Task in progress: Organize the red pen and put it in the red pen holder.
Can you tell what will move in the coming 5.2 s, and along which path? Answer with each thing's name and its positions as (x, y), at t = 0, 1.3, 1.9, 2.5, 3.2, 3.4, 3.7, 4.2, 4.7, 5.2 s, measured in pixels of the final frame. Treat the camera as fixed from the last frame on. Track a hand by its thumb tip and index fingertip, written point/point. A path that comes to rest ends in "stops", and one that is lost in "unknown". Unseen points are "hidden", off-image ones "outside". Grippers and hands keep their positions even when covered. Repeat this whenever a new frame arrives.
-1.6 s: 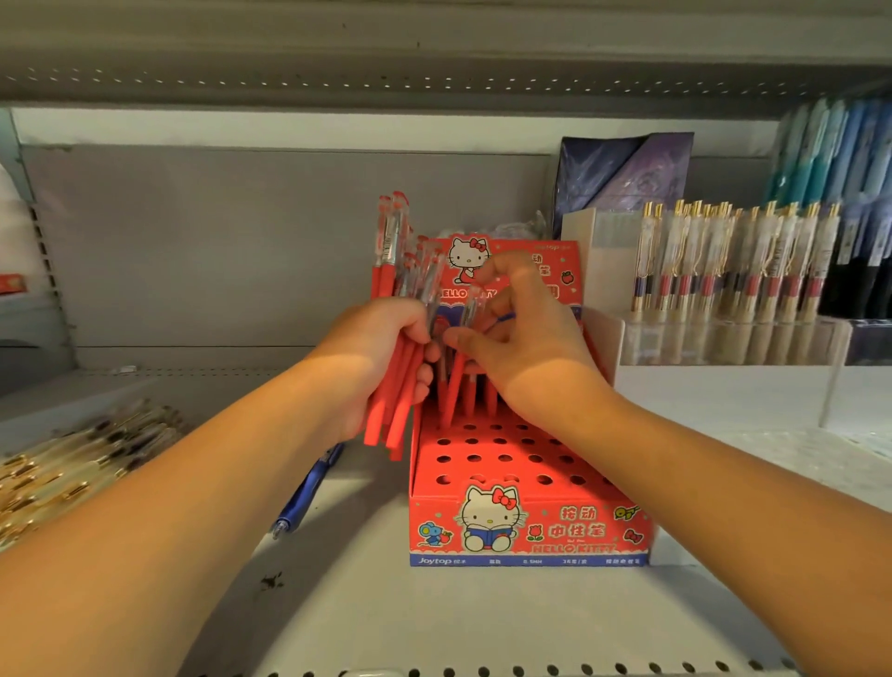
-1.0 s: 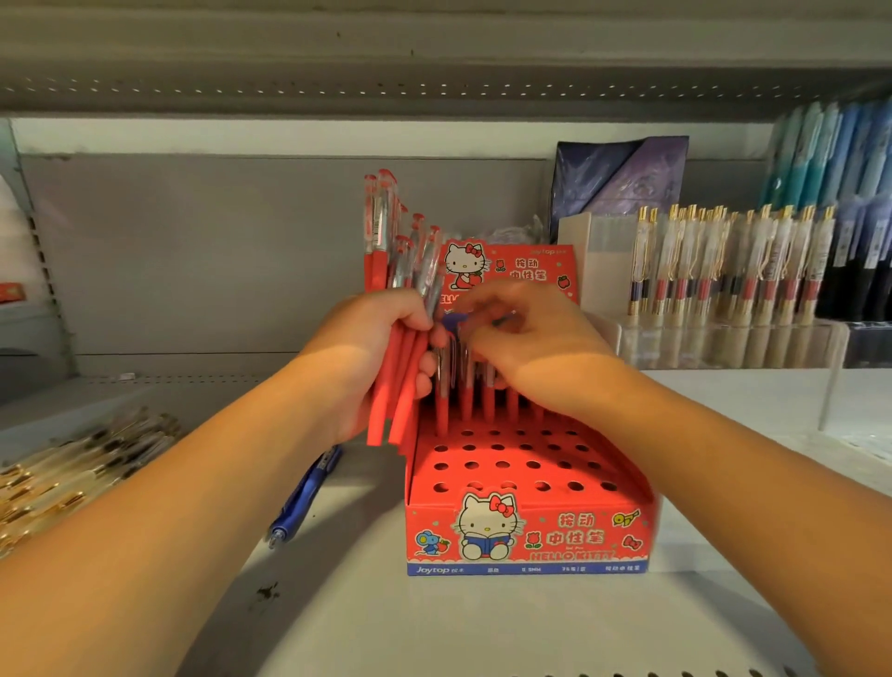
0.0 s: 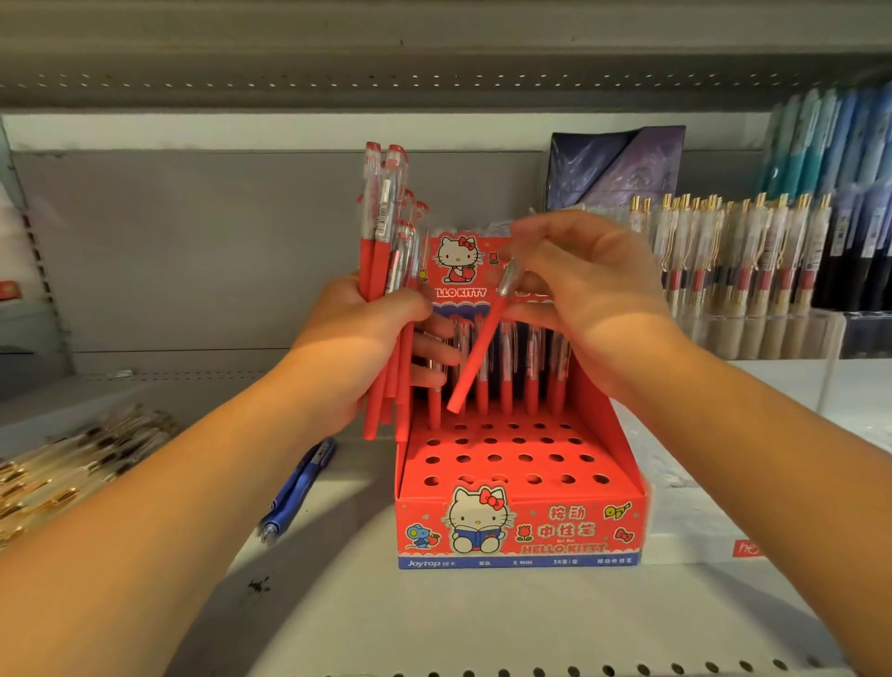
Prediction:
bunch of red pens: (389, 293) (413, 309) (399, 300) (394, 302) (394, 302) (405, 302) (410, 305) (402, 302) stops
red pen with clear cap: (491, 324) (459, 374) stops
red pen with clear cap: hidden (448, 326) (502, 300) (488, 350) (484, 370) stops
red pen with clear cap: hidden hidden hidden hidden hidden (422, 357) (428, 364) (473, 328) (518, 339) (511, 369)
left hand: (427, 305)/(440, 298) (471, 324)/(462, 333) (450, 290)/(442, 318) (450, 284)/(438, 304) (447, 284)/(442, 306) (462, 295)/(461, 315) (471, 302)/(470, 319) (452, 294)/(457, 320) (444, 295)/(431, 313) (449, 292)/(442, 321)
right hand: (510, 248)/(507, 233) (471, 267)/(472, 258) (526, 251)/(527, 209) (492, 308)/(480, 271) (486, 311)/(478, 307) (477, 280)/(470, 259) (463, 285)/(465, 272) (510, 252)/(504, 244) (515, 271)/(505, 259) (514, 314)/(505, 314)

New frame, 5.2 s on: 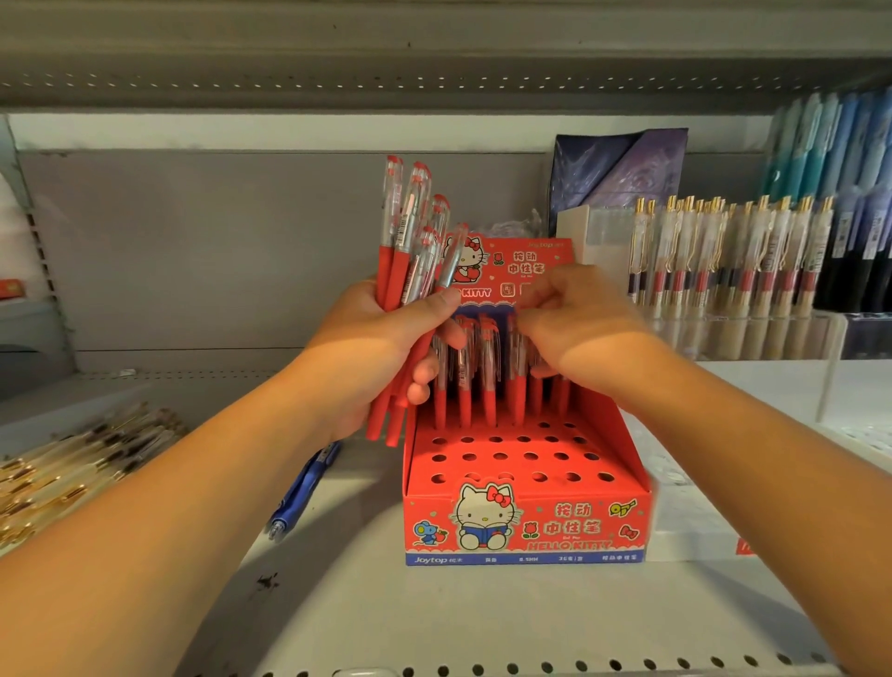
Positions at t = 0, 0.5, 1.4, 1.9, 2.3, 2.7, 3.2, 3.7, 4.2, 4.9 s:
bunch of red pens: (404, 302) (407, 299) (411, 311) (421, 315) (421, 314) (425, 313) (439, 320) (422, 307) stops
red pen with clear cap: hidden (438, 314) (542, 334) (543, 345) (541, 355) (544, 373) stops
red pen with clear cap: hidden hidden hidden hidden hidden (456, 318) (484, 322) (532, 303) (567, 339) (574, 366)
left hand: (456, 292)/(449, 320) (460, 294)/(458, 320) (466, 305)/(453, 316) (467, 299)/(451, 313) (469, 315)/(454, 326) (472, 314)/(461, 318) (496, 324)/(489, 348) (467, 296)/(458, 325) (460, 291)/(452, 310) (464, 296)/(453, 319)
right hand: (519, 314)/(510, 314) (512, 274)/(510, 266) (539, 265)/(533, 238) (540, 281)/(529, 263) (546, 298)/(523, 275) (562, 338)/(524, 324) (504, 252)/(518, 243) (553, 221)/(554, 207) (558, 264)/(552, 266) (579, 309)/(565, 303)

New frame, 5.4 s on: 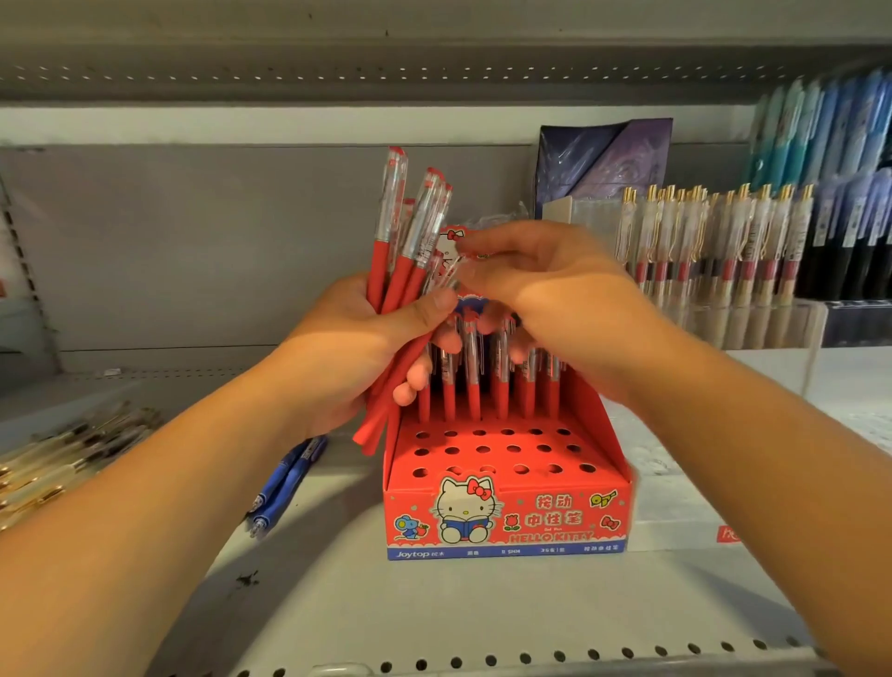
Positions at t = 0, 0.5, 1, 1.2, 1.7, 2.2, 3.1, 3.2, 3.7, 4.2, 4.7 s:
bunch of red pens: (397, 296) (373, 278) (373, 280) (376, 281) (373, 275) (389, 281) (382, 259) (382, 259) (392, 275) (400, 281) (410, 294)
red pen with clear cap: (411, 352) (436, 322) (451, 347) (448, 350) (422, 379) stops
red pen with clear cap: hidden hidden hidden hidden hidden (399, 344) (470, 334) (468, 342) (448, 377) stops
left hand: (455, 292)/(456, 318) (409, 260)/(413, 288) (404, 268)/(396, 274) (414, 262)/(399, 274) (418, 259)/(418, 273) (441, 275)/(447, 283) (418, 262)/(421, 276) (417, 263)/(420, 280) (432, 279)/(419, 295) (436, 284)/(427, 294) (453, 283)/(461, 317)
right hand: (461, 269)/(455, 250) (475, 251)/(481, 242) (459, 284)/(488, 258) (453, 289)/(479, 263) (435, 328)/(427, 299) (459, 286)/(447, 265) (491, 241)/(498, 235) (480, 256)/(489, 245) (442, 304)/(443, 293) (464, 300)/(443, 288) (480, 251)/(478, 233)

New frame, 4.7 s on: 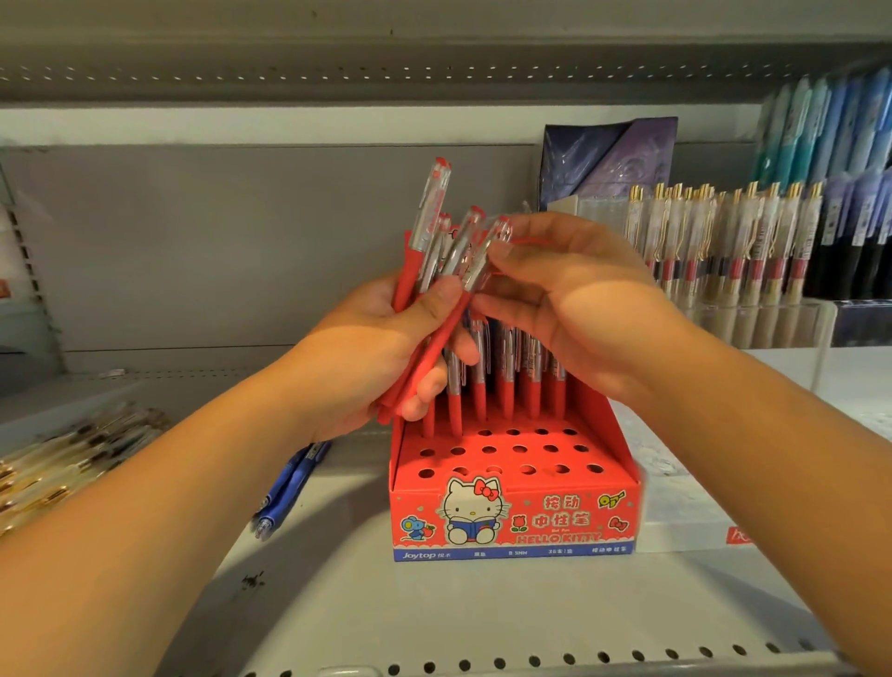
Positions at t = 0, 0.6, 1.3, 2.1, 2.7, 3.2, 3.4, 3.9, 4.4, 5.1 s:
bunch of red pens: (417, 293) (400, 278) (404, 286) (420, 293) (402, 279) (407, 281) (407, 285) (425, 292) hidden hidden
red pen with clear cap: (453, 315) (496, 344) (483, 377) stops
red pen with clear cap: hidden hidden (427, 299) (472, 302) (515, 333) (510, 359) (512, 365) (512, 377) stops
red pen with clear cap: hidden hidden hidden hidden (420, 293) (417, 295) (419, 299) (439, 309) (479, 298) (538, 344)
red pen with clear cap: hidden (393, 270) (390, 275) (417, 280) (398, 269) (399, 271) (397, 267) (420, 270) (427, 269) (457, 280)
left hand: (460, 282)/(467, 316) (432, 259)/(432, 290) (440, 284)/(456, 303) (463, 298)/(481, 318) (430, 280)/(447, 301) (435, 280)/(438, 290) (436, 279)/(456, 288) (459, 292)/(477, 305) (459, 289)/(483, 308) (456, 293)/(476, 302)
right hand: (486, 250)/(485, 232) (497, 273)/(483, 247) (480, 336)/(469, 329) (501, 245)/(485, 242) (517, 275)/(506, 246) (511, 312)/(494, 285) (509, 319)/(499, 294) (502, 283)/(489, 271) (512, 216)/(508, 197) (518, 268)/(516, 252)

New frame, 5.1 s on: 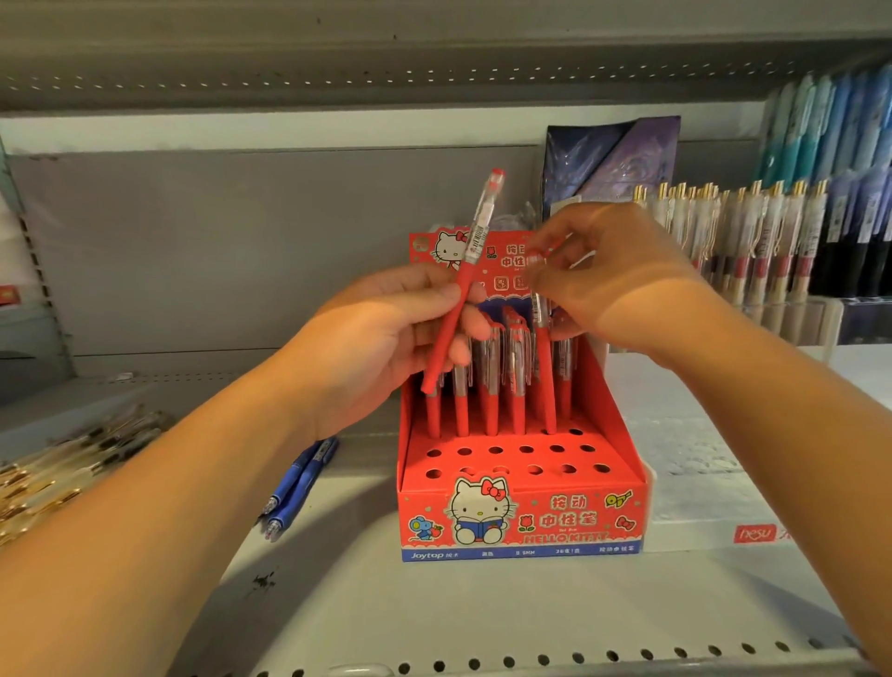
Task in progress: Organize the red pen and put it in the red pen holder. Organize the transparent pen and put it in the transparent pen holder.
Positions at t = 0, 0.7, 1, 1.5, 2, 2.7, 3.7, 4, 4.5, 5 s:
red pen with clear cap: (544, 345) (546, 369) (546, 377) (546, 378) (546, 378) (546, 378) (546, 378) (546, 378) (546, 378) hidden
red pen with clear cap: (463, 282) (475, 299) (483, 307) (510, 313) (590, 338) (590, 350) (574, 377) (574, 377) (574, 377) hidden
left hand: (462, 295)/(482, 303) (482, 323)/(492, 311) (491, 334)/(495, 319) (500, 319)/(495, 315) (414, 393)/(436, 378) (405, 399)/(439, 374) (425, 378)/(431, 371) (359, 369)/(366, 332) outside/(20, 415) outside
right hand: (522, 269)/(520, 253) (525, 326)/(540, 309) (525, 331)/(531, 321) (507, 255)/(502, 252) (591, 297)/(577, 249) (596, 324)/(582, 262) (585, 324)/(557, 292) (507, 361)/(467, 303) (190, 462)/(204, 395) outside

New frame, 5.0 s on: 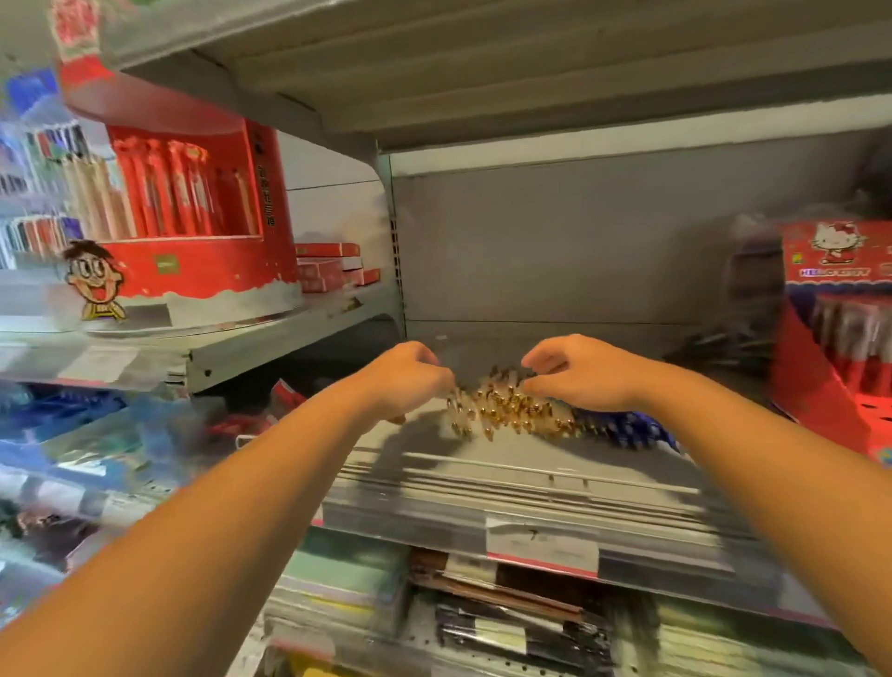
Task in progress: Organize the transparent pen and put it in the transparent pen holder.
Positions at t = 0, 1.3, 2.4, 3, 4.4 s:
bunch of transparent gold-tipped pens: (474, 405) (481, 417) (461, 390) (465, 333) (592, 329)
transparent gold-tipped pen: hidden hidden hidden (481, 329) (714, 328)
left hand: (451, 378)/(443, 370) (499, 387)/(484, 389) (466, 361)/(471, 324) (473, 300)/(454, 279) (629, 288)/(630, 263)
right hand: (517, 385)/(516, 363) (495, 386)/(499, 388) (468, 360)/(473, 366) (465, 336)/(477, 317) (694, 317)/(678, 290)

